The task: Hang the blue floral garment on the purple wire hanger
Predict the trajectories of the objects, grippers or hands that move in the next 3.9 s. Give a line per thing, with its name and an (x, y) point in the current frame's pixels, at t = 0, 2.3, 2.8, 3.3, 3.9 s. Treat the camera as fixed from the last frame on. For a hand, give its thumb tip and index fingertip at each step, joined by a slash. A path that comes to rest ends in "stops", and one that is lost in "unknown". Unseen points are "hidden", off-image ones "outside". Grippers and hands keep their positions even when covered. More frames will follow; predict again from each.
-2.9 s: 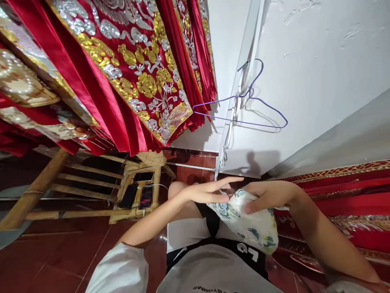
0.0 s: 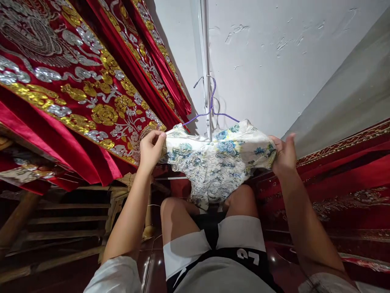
blue floral garment: (217, 159) (194, 161) (201, 164) (197, 164) (208, 153)
purple wire hanger: (212, 125) hidden hidden (196, 129) (196, 129)
right hand: (285, 129)/(256, 135) (225, 188)/(218, 192) (220, 189)/(215, 196) (212, 183)/(213, 195) (204, 187)/(205, 196)

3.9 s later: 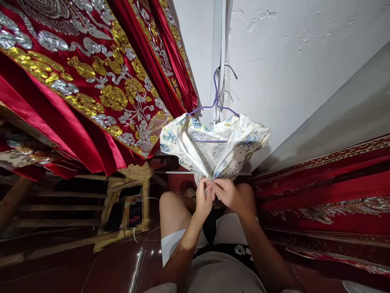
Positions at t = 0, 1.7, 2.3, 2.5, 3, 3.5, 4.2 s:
blue floral garment: (214, 150) (214, 150) (221, 195) (213, 194) (203, 176) (207, 170) (220, 163)
purple wire hanger: (216, 124) (216, 124) (216, 124) (216, 124) (216, 124) (216, 124) (228, 124)
right hand: (209, 185)/(210, 193) (216, 171)/(215, 179) (223, 164)/(217, 175) (214, 178)/(210, 178) (216, 142)/(211, 131) (238, 153)/(240, 155) (262, 135)/(267, 113)

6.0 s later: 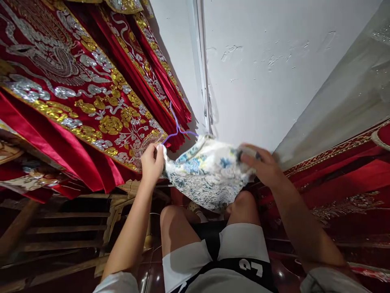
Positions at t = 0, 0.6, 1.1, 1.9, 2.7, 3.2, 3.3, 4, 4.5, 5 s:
blue floral garment: (210, 171) (181, 213) (218, 165) (212, 165) (203, 158) (218, 165) (218, 163) (210, 162) (208, 156) (211, 166)
purple wire hanger: (183, 142) (206, 173) (239, 134) (212, 139) (206, 135) stops
right hand: (242, 157)/(235, 153) (236, 166)/(235, 157) (285, 139)/(276, 142) (258, 166)/(266, 162) (209, 188)/(211, 197) (216, 140)/(218, 148) (215, 136)/(216, 143) (214, 148)/(214, 157) (217, 179)/(219, 189) (211, 188)/(213, 196)

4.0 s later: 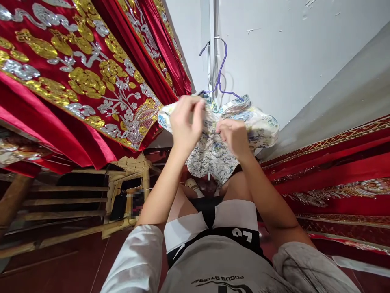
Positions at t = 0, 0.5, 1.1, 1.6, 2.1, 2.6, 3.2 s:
blue floral garment: (214, 140) (211, 134) (212, 145) (211, 179) (207, 165) (208, 160) (209, 156)
purple wire hanger: (219, 99) (219, 99) (219, 99) (219, 99) (219, 99) (219, 99) (223, 115)
left hand: (200, 102)/(204, 107) (151, 113)/(157, 120) (173, 141)/(177, 148) (218, 160)/(223, 158) (187, 170)/(177, 178) (172, 150)/(175, 151) (171, 121)/(174, 112)
right hand: (218, 125)/(218, 135) (219, 160)/(221, 169) (212, 168)/(214, 176) (219, 146)/(202, 161) (222, 126)/(219, 113) (239, 140)/(239, 142) (236, 147)/(229, 146)

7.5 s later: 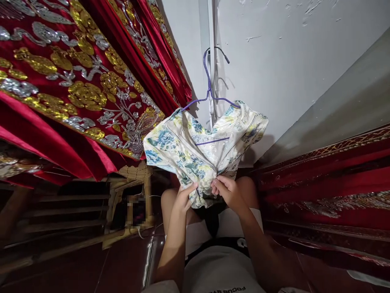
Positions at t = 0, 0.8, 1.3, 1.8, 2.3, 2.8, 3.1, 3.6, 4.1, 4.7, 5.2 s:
blue floral garment: (204, 153) (211, 140) (211, 133) (208, 133) (215, 136) (215, 137) (213, 143) (214, 150) (207, 140) (222, 164) (219, 188)
left hand: (195, 177)/(196, 174) (198, 158)/(191, 151) (200, 153)/(194, 146) (212, 163)/(209, 153) (216, 168)/(218, 168) (214, 168)/(213, 174) (219, 176)/(219, 181) (213, 127)/(218, 121) unknown
right hand: (213, 180)/(212, 189) (218, 156)/(219, 155) (212, 145)/(214, 148) (212, 155)/(213, 161) (216, 165)/(216, 171) (213, 164)/(215, 172) (217, 112)/(215, 123) (220, 124)/(219, 133) (216, 162)/(217, 169) (225, 162)/(222, 172) (220, 174)/(219, 174)

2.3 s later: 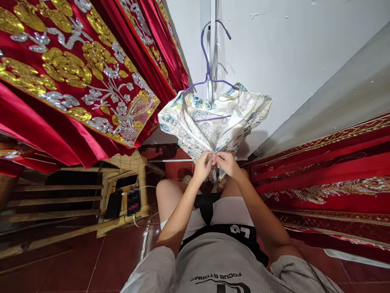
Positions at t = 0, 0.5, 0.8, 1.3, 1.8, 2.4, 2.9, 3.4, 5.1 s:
blue floral garment: (212, 126) (212, 127) (210, 133) (211, 138) (204, 129) (219, 154) (215, 177) (205, 158) (212, 142)
left hand: (212, 159)/(214, 159) (210, 159)/(209, 165) (215, 166)/(215, 172) (211, 113)/(216, 108) unknown
right hand: (212, 155)/(212, 161) (209, 154)/(211, 162) (215, 98)/(213, 111) (218, 112)/(217, 122) (213, 152)/(214, 159) (222, 153)/(218, 163) (216, 164)/(215, 163) (233, 134)/(224, 132) (291, 92)/(260, 95)

